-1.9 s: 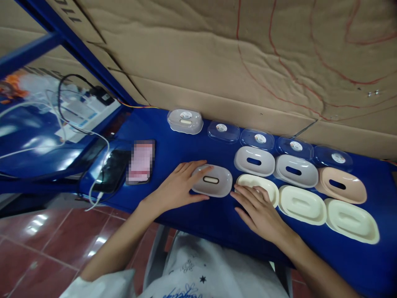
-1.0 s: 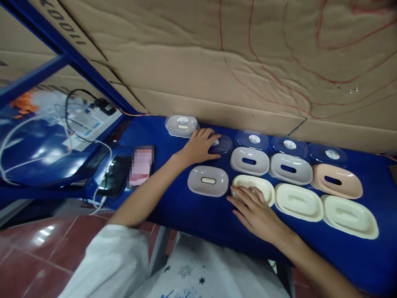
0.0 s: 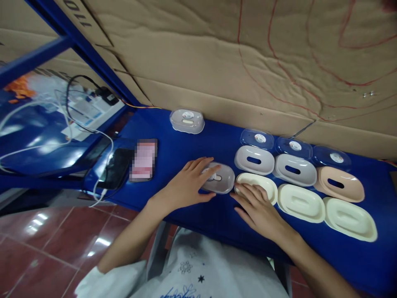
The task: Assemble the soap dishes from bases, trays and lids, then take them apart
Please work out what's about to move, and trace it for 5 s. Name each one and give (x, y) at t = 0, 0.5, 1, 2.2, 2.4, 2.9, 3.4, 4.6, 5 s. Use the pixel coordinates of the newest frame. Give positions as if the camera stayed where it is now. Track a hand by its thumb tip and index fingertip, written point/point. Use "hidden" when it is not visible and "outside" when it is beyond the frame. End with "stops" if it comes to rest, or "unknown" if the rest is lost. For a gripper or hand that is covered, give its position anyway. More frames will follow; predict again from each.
grey slotted tray on cream base: (216, 179) (214, 178) (211, 150) (211, 131) stops
clear lid with sticker: (216, 176) (214, 175) (211, 147) (212, 127) stops
cream soap dish base: (257, 187) (257, 187) (257, 187) (235, 186) (232, 180) (232, 185) (232, 185) hidden hidden
grey slotted tray: (254, 160) (254, 160) (254, 160) (252, 162) (259, 164) (236, 178) (234, 180) (234, 180) (234, 177)
clear lid with sticker: (257, 139) (257, 139) (257, 139) (257, 139) (257, 139) (257, 139) (257, 139) (252, 158) (238, 170)
left hand: (212, 193)/(221, 168) (211, 191)/(219, 166) (211, 159)/(212, 139) (225, 194)/(226, 186) (222, 190)/(227, 178) (225, 197)/(236, 154) (223, 191)/(237, 166) (225, 200)/(236, 164) (227, 198)/(231, 152)
right hand: (237, 206)/(230, 195) (238, 207)/(231, 196) (238, 207)/(231, 196) (259, 185)/(256, 173) (265, 183)/(262, 175) (249, 198)/(242, 193) (243, 201)/(237, 195) (253, 168)/(258, 156) (244, 185)/(245, 171)

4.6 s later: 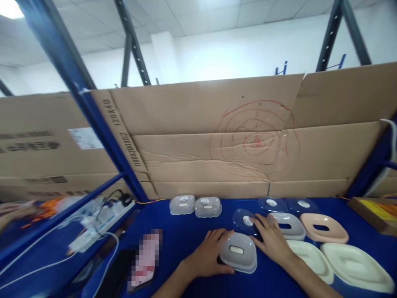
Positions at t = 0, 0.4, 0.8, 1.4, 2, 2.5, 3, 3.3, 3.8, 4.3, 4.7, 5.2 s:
grey slotted tray: (238, 251) (235, 247) (233, 240) (232, 242) (232, 244) (232, 243) (233, 244) (234, 248) (237, 249) (237, 250) (239, 251) (238, 247)
clear lid with sticker: (245, 221) (236, 237) (234, 235) (233, 236) (232, 237) (233, 237) (233, 238) (235, 242) (237, 243) (237, 244) (239, 245) (238, 241)
left hand: (235, 279)/(233, 231) (236, 277)/(226, 220) (234, 273)/(231, 228) (232, 263)/(227, 220) (232, 263)/(229, 221) (230, 261)/(227, 219) (232, 264)/(229, 221) (234, 270)/(231, 222) (236, 269)/(232, 221) (236, 269)/(234, 224) (236, 269)/(234, 224) (235, 263)/(231, 221)
right hand: (250, 231)/(248, 217) (247, 253)/(242, 235) (247, 262)/(239, 240) (244, 254)/(234, 236) (244, 252)/(233, 234) (245, 254)/(236, 236) (244, 254)/(233, 237) (241, 262)/(231, 241) (244, 259)/(233, 240) (241, 263)/(231, 243) (243, 265)/(234, 239) (243, 256)/(237, 236)

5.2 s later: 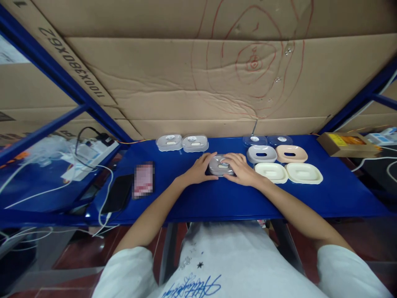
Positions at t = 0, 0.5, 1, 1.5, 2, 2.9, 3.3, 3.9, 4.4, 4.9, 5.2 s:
grey slotted tray: (221, 166) (221, 145) stops
clear lid with sticker: (221, 163) (221, 142) stops
cream soap dish base: (271, 172) (271, 172) (266, 174) (241, 173) (241, 173) (228, 183) hidden hidden hidden hidden hidden
grey slotted tray: (262, 154) (262, 154) (262, 154) (264, 153) (249, 156) (225, 175) (222, 171) (223, 170) (223, 174) (222, 174) (224, 171)
clear lid with sticker: (255, 141) (255, 141) (255, 141) (255, 141) (255, 141) (255, 141) (247, 149) (231, 162) (224, 172) (223, 172) (225, 168)
left hand: (218, 179)/(217, 153) (212, 166)/(210, 149) (211, 168)/(213, 164) (218, 172)/(220, 159) (220, 179)/(223, 164) (224, 188)/(228, 165) (218, 185)/(220, 156) (219, 183)/(219, 154) (220, 187)/(223, 160) (219, 189)/(221, 162) (221, 183)/(221, 157)
right hand: (225, 175)/(221, 163) (225, 171)/(221, 164) (244, 154)/(246, 159) (244, 156)/(243, 158) (244, 158)/(242, 156) (230, 167)/(224, 163) (244, 157)/(245, 147) (233, 174)/(227, 162) (226, 184)/(214, 175) (222, 184)/(212, 177) (223, 180)/(216, 173)

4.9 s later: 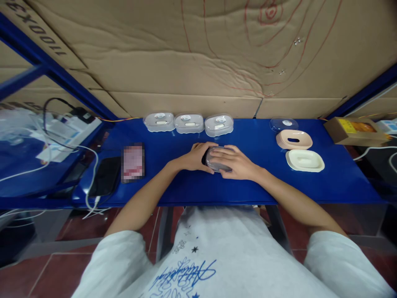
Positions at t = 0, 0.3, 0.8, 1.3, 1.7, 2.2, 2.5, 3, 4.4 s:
grey slotted tray: (219, 160) (221, 157) (235, 142) (247, 130) (247, 123) stops
clear lid with sticker: (220, 157) (222, 153) (236, 139) (247, 126) (247, 120) stops
cream soap dish base: (305, 161) (305, 161) (305, 161) (305, 161) (305, 161) (305, 161) (305, 161) (295, 162) (225, 162)
peach slotted tray: (295, 139) (295, 139) (295, 139) (295, 139) (295, 139) (293, 140) (237, 144) (231, 144) (237, 141)
left hand: (215, 175)/(218, 146) (217, 168)/(219, 140) (216, 162)/(220, 143) (216, 162)/(220, 146) (216, 162)/(220, 147) (216, 162)/(220, 148) (218, 165)/(221, 143) (217, 165)/(218, 147) (215, 172)/(218, 157)
right hand: (218, 170)/(207, 162) (220, 166)/(213, 158) (232, 152)/(231, 135) (252, 139)/(246, 124) (251, 135)/(250, 120) (277, 130)/(280, 132) (260, 131)/(257, 129) (281, 144)/(283, 148) (240, 151)/(249, 148)

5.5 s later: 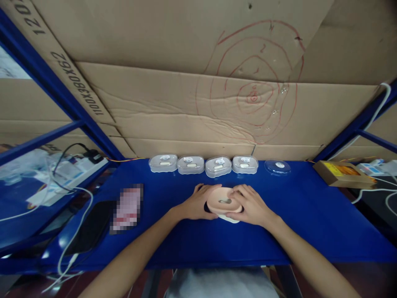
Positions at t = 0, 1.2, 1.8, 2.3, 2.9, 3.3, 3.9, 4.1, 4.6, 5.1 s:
cream soap dish base: (230, 216) (223, 207) hidden hidden hidden hidden hidden hidden hidden hidden
clear lid with sticker: (277, 167) (277, 167) (277, 167) (272, 174) (246, 184) (222, 196) stops
left hand: (216, 219)/(221, 185) (216, 222)/(217, 184) (214, 218)/(219, 186) (215, 214)/(220, 187) (217, 213)/(217, 180) (220, 216)/(217, 177) (220, 216)/(220, 181) stops
right hand: (227, 215)/(227, 199) (228, 219)/(224, 199) (253, 178)/(249, 172) (265, 176)/(271, 166) (242, 193)/(245, 173) (218, 213)/(218, 188) (219, 207)/(220, 185) (218, 213)/(217, 189) (221, 215)/(219, 189) (223, 215)/(219, 189)

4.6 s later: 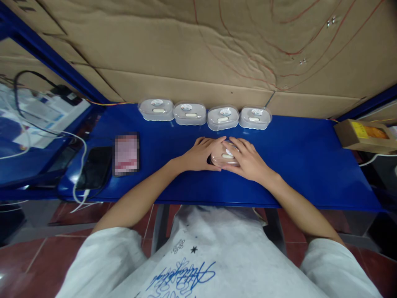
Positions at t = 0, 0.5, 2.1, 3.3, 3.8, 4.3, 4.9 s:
assembled grey soap dish with clear lid: (156, 110) (156, 110) (156, 110) (160, 113) (163, 113) (198, 122) (208, 141)
grey slotted tray on cream base: (190, 115) (190, 115) (190, 115) (190, 115) (190, 115) (229, 119) (229, 119)
clear lid with sticker: (190, 111) (190, 111) (190, 111) (190, 111) (190, 111) (230, 115) (229, 115)
grey slotted tray: (223, 119) (223, 119) (223, 119) (223, 119) (223, 119) (260, 124) (262, 124)
clear lid with sticker: (223, 115) (223, 115) (223, 115) (223, 115) (223, 115) (260, 120) (262, 120)
grey slotted tray: (255, 119) (255, 119) (255, 119) (254, 117) (258, 118) (295, 122) (294, 124)
clear lid with sticker: (255, 115) (255, 115) (255, 115) (254, 114) (258, 114) (295, 118) (295, 119)
peach slotted tray: (226, 156) (224, 154) (294, 130) (291, 124) (291, 124) (330, 127) (330, 129)
clear lid with sticker: (226, 152) (225, 151) (295, 127) (292, 120) (292, 120) (333, 124) (334, 124)
left hand: (222, 172)/(226, 137) (220, 171)/(224, 138) (188, 127)/(187, 115) (164, 123)/(150, 106) (168, 121)/(157, 107) (196, 134)/(195, 117) (203, 154)/(206, 134)
right hand: (222, 168)/(222, 143) (224, 168)/(222, 143) (296, 134)/(292, 126) (254, 137)/(261, 117) (260, 132)/(267, 117) (255, 137)/(260, 121) (234, 153)/(233, 132)

